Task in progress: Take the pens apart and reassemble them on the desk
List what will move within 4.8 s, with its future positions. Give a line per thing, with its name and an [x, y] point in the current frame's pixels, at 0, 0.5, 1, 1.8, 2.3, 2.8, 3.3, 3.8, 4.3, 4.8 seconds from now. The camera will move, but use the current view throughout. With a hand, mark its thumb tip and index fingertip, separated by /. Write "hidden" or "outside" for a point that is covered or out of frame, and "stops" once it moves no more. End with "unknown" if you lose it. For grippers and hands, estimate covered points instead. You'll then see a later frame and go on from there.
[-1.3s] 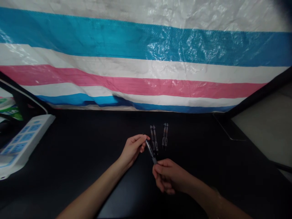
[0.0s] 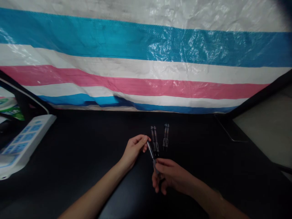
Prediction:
clear pen with dark grip: [153, 157] [153, 158] [153, 158] [152, 157] [147, 152] [153, 157] stops
left hand: [149, 136]/[151, 141] [148, 135]/[151, 140] [149, 136]/[151, 142] [147, 135]/[149, 140] [134, 127]/[138, 131] [145, 135]/[148, 139] [145, 136]/[148, 141] stops
right hand: [155, 164]/[155, 170] [156, 161]/[151, 169] [153, 170]/[156, 171] [154, 178]/[157, 171] [154, 180]/[158, 172] [153, 173]/[158, 170] [156, 160]/[153, 169] [155, 163]/[157, 169] [157, 160]/[155, 169] [157, 158]/[156, 170]

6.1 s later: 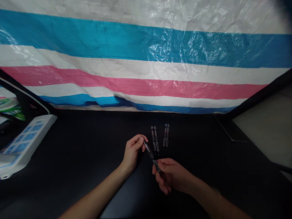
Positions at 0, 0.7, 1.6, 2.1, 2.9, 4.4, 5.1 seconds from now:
clear pen with dark grip: [152, 156] [153, 154] [153, 153] [152, 153] [152, 152] [150, 148] [151, 138]
left hand: [144, 136]/[148, 142] [144, 135]/[146, 141] [145, 135]/[147, 140] [146, 137]/[147, 142] [153, 142]/[150, 130] [149, 138]/[147, 127] [148, 137]/[147, 125]
right hand: [156, 160]/[153, 173] [155, 161]/[156, 168] [155, 160]/[155, 168] [160, 166]/[159, 174] [157, 157]/[155, 162] [157, 161]/[154, 163] [157, 164]/[155, 166]

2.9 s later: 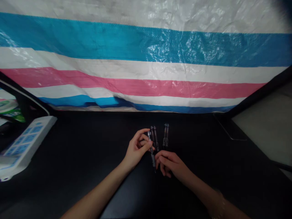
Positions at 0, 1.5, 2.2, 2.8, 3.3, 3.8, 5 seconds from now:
clear pen with dark grip: [152, 151] [149, 147] [150, 138] [152, 136] stops
clear pen with dark grip: [165, 137] [165, 137] [165, 137] [165, 137] [165, 137] [166, 136] [154, 151]
left hand: [153, 142]/[150, 130] [149, 138]/[146, 127] [148, 137]/[147, 125] [160, 156]/[162, 142] [159, 153]/[161, 141] [151, 141]/[153, 134] [151, 138]/[148, 140]
right hand: [157, 156]/[155, 162] [157, 160]/[154, 163] [157, 164]/[155, 166] [169, 148]/[162, 141] [165, 149]/[159, 145] [165, 150]/[158, 150] [175, 167]/[169, 169]

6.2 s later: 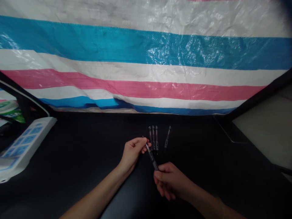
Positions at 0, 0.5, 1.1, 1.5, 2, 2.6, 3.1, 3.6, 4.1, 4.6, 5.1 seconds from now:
clear pen with dark grip: [152, 158] [151, 159] [150, 158] [150, 158] [150, 159] [146, 158] [149, 159] stops
left hand: [148, 138]/[150, 141] [148, 138]/[150, 141] [148, 139]/[150, 141] [148, 139]/[150, 141] [148, 138]/[149, 140] [136, 130]/[138, 132] [145, 136]/[147, 139] [146, 139]/[148, 142] stops
right hand: [152, 172]/[155, 183] [152, 172]/[154, 174] [153, 167]/[150, 172] [153, 173]/[153, 173] [152, 174]/[149, 172] [154, 191]/[155, 182] [153, 186]/[154, 177] [153, 170]/[156, 175] [152, 172]/[154, 175] [154, 164]/[149, 174] [153, 166]/[150, 174]

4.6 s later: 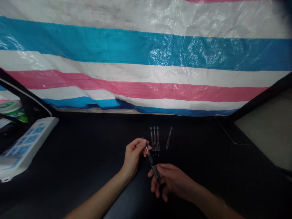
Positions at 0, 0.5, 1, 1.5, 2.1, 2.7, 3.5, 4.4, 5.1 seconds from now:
clear pen with dark grip: [151, 160] [152, 160] [151, 159] [153, 157] [151, 157] [151, 156] [149, 153] [147, 143] [149, 142]
left hand: [147, 139]/[149, 143] [148, 140]/[150, 144] [147, 139]/[149, 142] [148, 139]/[151, 139] [152, 144]/[147, 134] [152, 143]/[149, 135] [150, 140]/[145, 131] [145, 137]/[139, 125] [148, 144]/[148, 142]
right hand: [156, 165]/[150, 175] [155, 167]/[151, 175] [153, 172]/[151, 175] [155, 165]/[153, 173] [156, 166]/[153, 168] [156, 167]/[154, 169] [156, 167]/[154, 168] [156, 167]/[153, 169] [172, 151]/[164, 151]

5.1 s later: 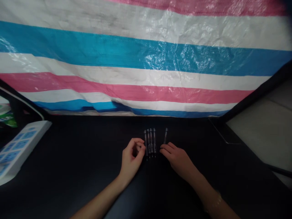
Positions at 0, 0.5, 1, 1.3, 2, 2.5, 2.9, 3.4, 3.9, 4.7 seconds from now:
clear pen with dark grip: [165, 141] [168, 148] [151, 155] [149, 158] [144, 165] [148, 166] [148, 167] [146, 165] [147, 165] [144, 163]
left hand: [145, 146]/[144, 143] [143, 143]/[141, 156] [138, 141]/[144, 147] [138, 142]/[136, 149] [137, 143]/[141, 149] [141, 145]/[143, 153] [142, 147]/[143, 155] [139, 143]/[141, 150] stops
right hand: [168, 153]/[160, 153] [172, 153]/[169, 151] [157, 171]/[164, 174] [155, 173]/[163, 175] [152, 170]/[143, 180] [150, 182]/[152, 193] [148, 185]/[156, 187] [151, 175]/[153, 179] [151, 172]/[148, 176] [150, 173]/[147, 181]

